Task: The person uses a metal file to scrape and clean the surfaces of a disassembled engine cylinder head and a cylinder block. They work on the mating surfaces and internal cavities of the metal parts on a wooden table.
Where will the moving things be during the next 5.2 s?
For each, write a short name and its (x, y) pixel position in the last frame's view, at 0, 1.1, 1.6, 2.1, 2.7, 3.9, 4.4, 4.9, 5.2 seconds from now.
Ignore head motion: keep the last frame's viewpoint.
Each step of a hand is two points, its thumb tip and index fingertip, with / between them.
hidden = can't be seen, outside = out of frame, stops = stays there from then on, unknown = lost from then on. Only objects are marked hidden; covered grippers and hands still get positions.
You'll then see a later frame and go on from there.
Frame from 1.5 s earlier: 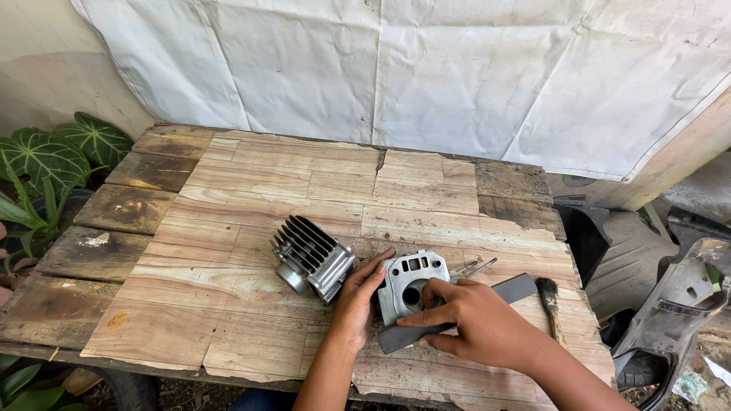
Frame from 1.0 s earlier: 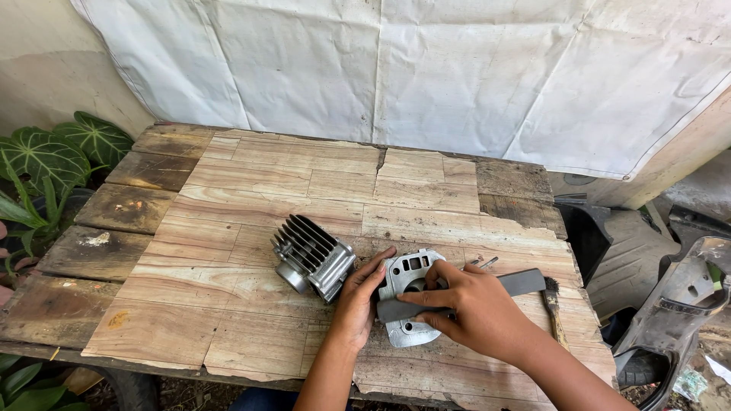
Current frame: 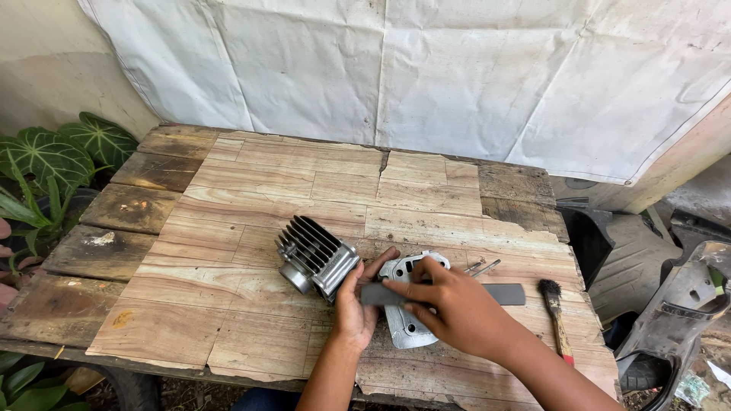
gray flat-handled wire brush: (442, 295) (499, 319) (512, 306) (481, 303) (506, 291) (481, 263) (473, 287) (469, 296) (453, 306)
metal cylinder head with long studs: (415, 298) (420, 298) (422, 297) (424, 299) (424, 296) (440, 301) (444, 315) (419, 321) (417, 311)
left hand: (358, 265)/(392, 252) (382, 266)/(402, 255) (378, 267)/(399, 256) (388, 267)/(398, 259) (400, 275)/(381, 253) (460, 329)/(396, 255) (443, 298)/(448, 284) (390, 278)/(407, 280) (390, 285)/(390, 268)
right hand: (412, 305)/(388, 285) (474, 331)/(462, 307) (484, 308)/(465, 281) (455, 306)/(435, 282) (471, 296)/(478, 288) (451, 276)/(444, 230) (431, 301)/(438, 303) (425, 317)/(419, 289) (414, 325)/(407, 290)

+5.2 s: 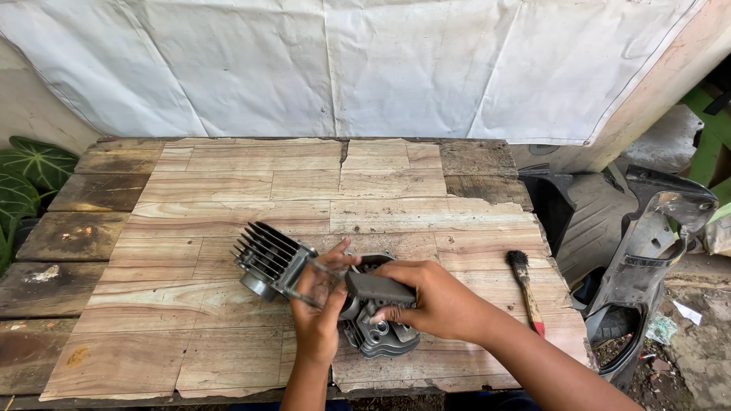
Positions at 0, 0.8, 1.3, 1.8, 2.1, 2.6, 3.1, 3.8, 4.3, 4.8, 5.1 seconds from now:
gray flat-handled wire brush: (416, 299) (459, 290) (466, 300) (436, 322) (440, 308) (439, 312) (444, 289) (443, 280) (439, 286) stops
metal cylinder head with long studs: (379, 311) (383, 310) (378, 308) (380, 308) (376, 306) (379, 303) (383, 293) stops
left hand: (348, 288)/(347, 269) (300, 271)/(317, 271) (292, 269)/(310, 273) (293, 268)/(311, 272) (293, 267)/(310, 273) (297, 269)/(312, 265) (315, 263)/(317, 256) (326, 264)/(317, 262) (334, 266)/(323, 263) (328, 264)/(321, 264) (324, 262)/(317, 264)
right hand: (378, 325)/(367, 289) (447, 306)/(425, 285) (447, 325)/(433, 303) (430, 313)/(399, 297) (433, 292)/(417, 270) (435, 294)/(418, 273) (440, 295)/(418, 280) (436, 273)/(414, 251) (435, 288)/(406, 268) (436, 279)/(406, 271) (432, 284)/(404, 276)

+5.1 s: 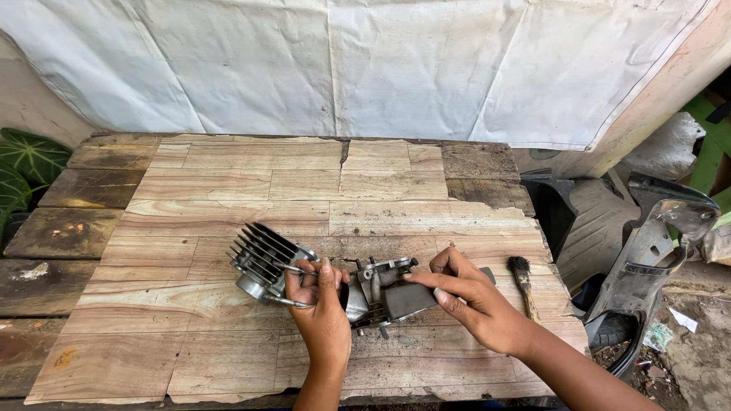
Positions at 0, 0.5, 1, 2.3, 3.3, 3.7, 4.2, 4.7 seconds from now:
gray flat-handled wire brush: (440, 291) (438, 294) (446, 285) (456, 282) (443, 284) (442, 286) (471, 275) (458, 292)
right hand: (436, 291)/(407, 281) (433, 299)/(408, 293) (439, 291)/(415, 282) (446, 283)/(419, 261) (436, 282)/(409, 267) (437, 285)/(410, 270) (475, 298)/(449, 262) (454, 294)/(441, 278)

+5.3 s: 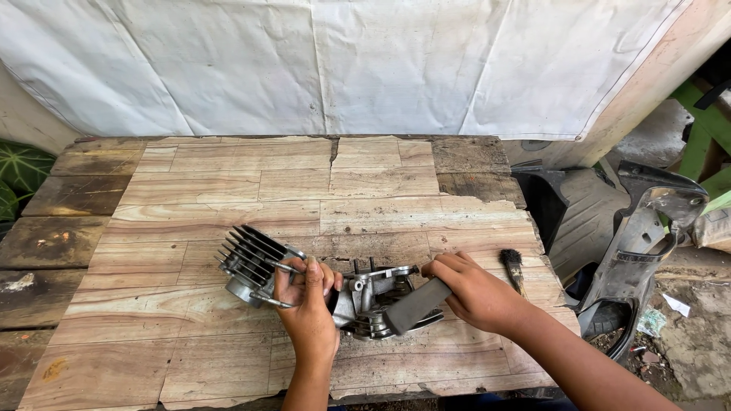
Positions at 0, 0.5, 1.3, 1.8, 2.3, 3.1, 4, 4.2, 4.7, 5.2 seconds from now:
gray flat-handled wire brush: (432, 295) (433, 305) (431, 316) (422, 319) (432, 320) (434, 305) (430, 307) (415, 314) (422, 308) (434, 301)
metal cylinder head with long studs: (380, 303) (379, 301) (379, 302) (382, 304) (382, 307) (388, 320) stops
left hand: (316, 262)/(312, 270) (314, 262)/(312, 272) (320, 262)/(316, 271) (328, 267)/(321, 273) (324, 264)/(320, 275) (318, 276)/(330, 283) (287, 291)/(330, 290) (287, 294)/(331, 294) stops
right hand: (440, 291)/(426, 275) (432, 294)/(426, 281) (442, 298)/(420, 279) (438, 304)/(413, 288) (434, 303)/(418, 292) (448, 300)/(442, 279) (432, 328)/(454, 305) (421, 335)/(443, 311) (426, 321)/(440, 297) (436, 318)/(449, 295)

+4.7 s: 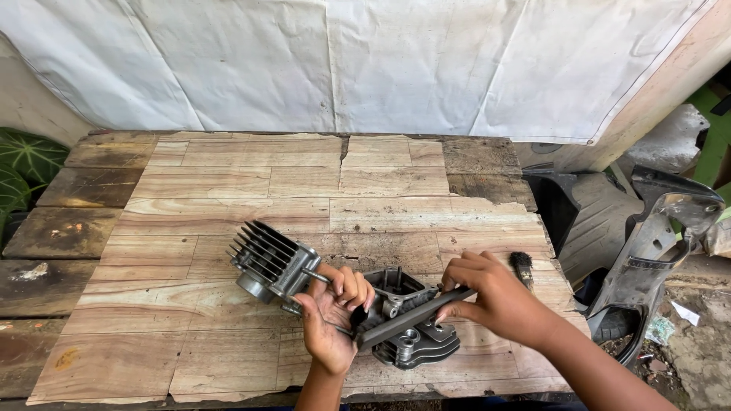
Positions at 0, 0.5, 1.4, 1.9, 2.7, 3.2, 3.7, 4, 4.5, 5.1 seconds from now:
gray flat-handled wire brush: (431, 308) (443, 301) (457, 281) (462, 302) (454, 309) (452, 314) (453, 326) (459, 293) (443, 289) (439, 276)
metal cylinder head with long studs: (405, 320) (403, 323) (404, 318) (398, 317) (403, 317) (405, 316) (395, 307) (391, 298) stops
left hand: (302, 292)/(343, 294) (302, 291)/(341, 297) (366, 295)/(371, 296) (341, 277)/(342, 304) (346, 276)/(353, 299) (357, 281)/(360, 298) (297, 278)/(315, 296) (329, 283)/(320, 284) (341, 284)/(328, 277) (349, 297)/(325, 278)
right hand: (435, 321)/(449, 298) (445, 319)/(458, 296) (460, 291)/(441, 263) (454, 305)/(428, 290) (440, 317)/(456, 309) (440, 325)/(455, 310) (450, 349)/(435, 319) (453, 315)/(443, 287) (448, 303)/(425, 278) (444, 291)/(427, 262)

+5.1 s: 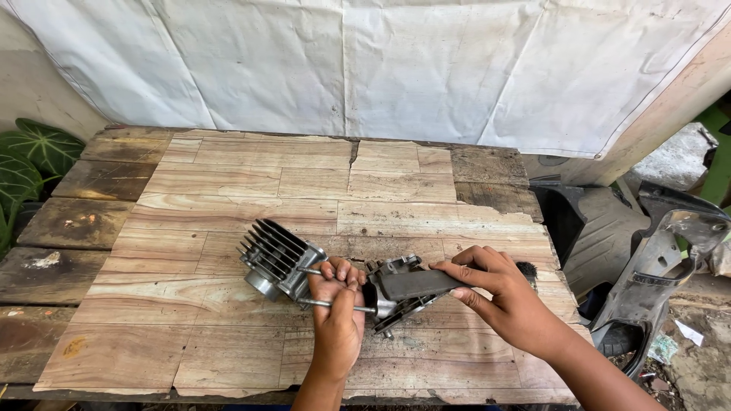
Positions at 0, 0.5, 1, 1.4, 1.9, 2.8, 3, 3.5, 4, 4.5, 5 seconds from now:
gray flat-handled wire brush: (445, 280) (460, 298) (460, 319) (458, 319) (459, 324) (468, 309) (472, 307) (471, 306) (461, 332) (466, 332) (465, 313)
metal cylinder head with long studs: (399, 296) (401, 301) (400, 305) (399, 307) (403, 310) (405, 313) (406, 315) (406, 316) (403, 312) (404, 306) (403, 306)
left hand: (356, 296)/(333, 277) (336, 271)/(342, 263) (307, 267)/(326, 275) (313, 266)/(331, 276) (323, 264)/(335, 274) (329, 265)/(339, 275) (329, 263)/(341, 273) (330, 266)/(341, 274) (325, 264)/(339, 273) (320, 260)/(334, 268) (323, 260)/(338, 272)
right hand: (450, 294)/(434, 266) (454, 297)/(437, 293) (457, 288)/(454, 300) (458, 287)/(451, 292) (457, 292)/(455, 299) (465, 281)/(463, 285) (473, 282)/(469, 282) (473, 280)/(465, 278) (464, 301)/(457, 303) (469, 300)/(459, 304) (466, 284)/(458, 287)

